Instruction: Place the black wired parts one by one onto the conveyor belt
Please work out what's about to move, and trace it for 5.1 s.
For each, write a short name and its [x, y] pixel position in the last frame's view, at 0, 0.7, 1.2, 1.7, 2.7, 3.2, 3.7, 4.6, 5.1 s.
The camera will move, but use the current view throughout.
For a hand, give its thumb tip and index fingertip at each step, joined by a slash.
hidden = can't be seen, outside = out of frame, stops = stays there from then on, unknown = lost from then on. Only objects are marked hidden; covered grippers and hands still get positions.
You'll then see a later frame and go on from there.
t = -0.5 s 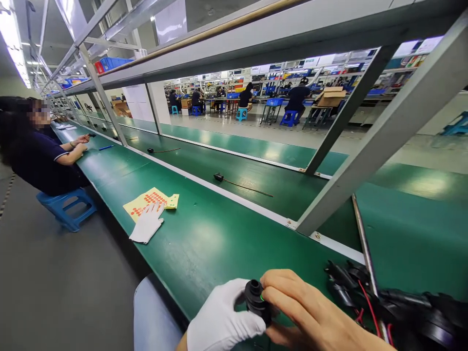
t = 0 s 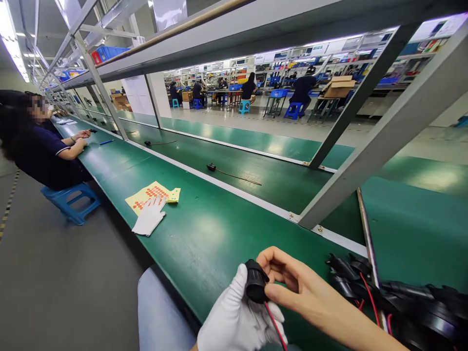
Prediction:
black pump with red wire: [256, 282] [261, 291] [272, 294] [266, 291] [251, 275] [254, 214] [255, 183] stops
black pump with red wire: hidden hidden hidden hidden hidden hidden hidden [364, 328] [318, 308]
left hand: [239, 264]/[273, 292] [279, 309]/[266, 286] [277, 313]/[265, 273] [271, 306]/[260, 286] [236, 263]/[262, 288] [198, 248]/[216, 249] unknown
right hand: [258, 284]/[259, 277] [275, 317]/[263, 277] [277, 306]/[266, 272] [285, 286]/[262, 277] [250, 274]/[249, 274] [249, 166]/[250, 159] [306, 241]/[306, 234] [374, 323]/[383, 342] [338, 349]/[337, 306]

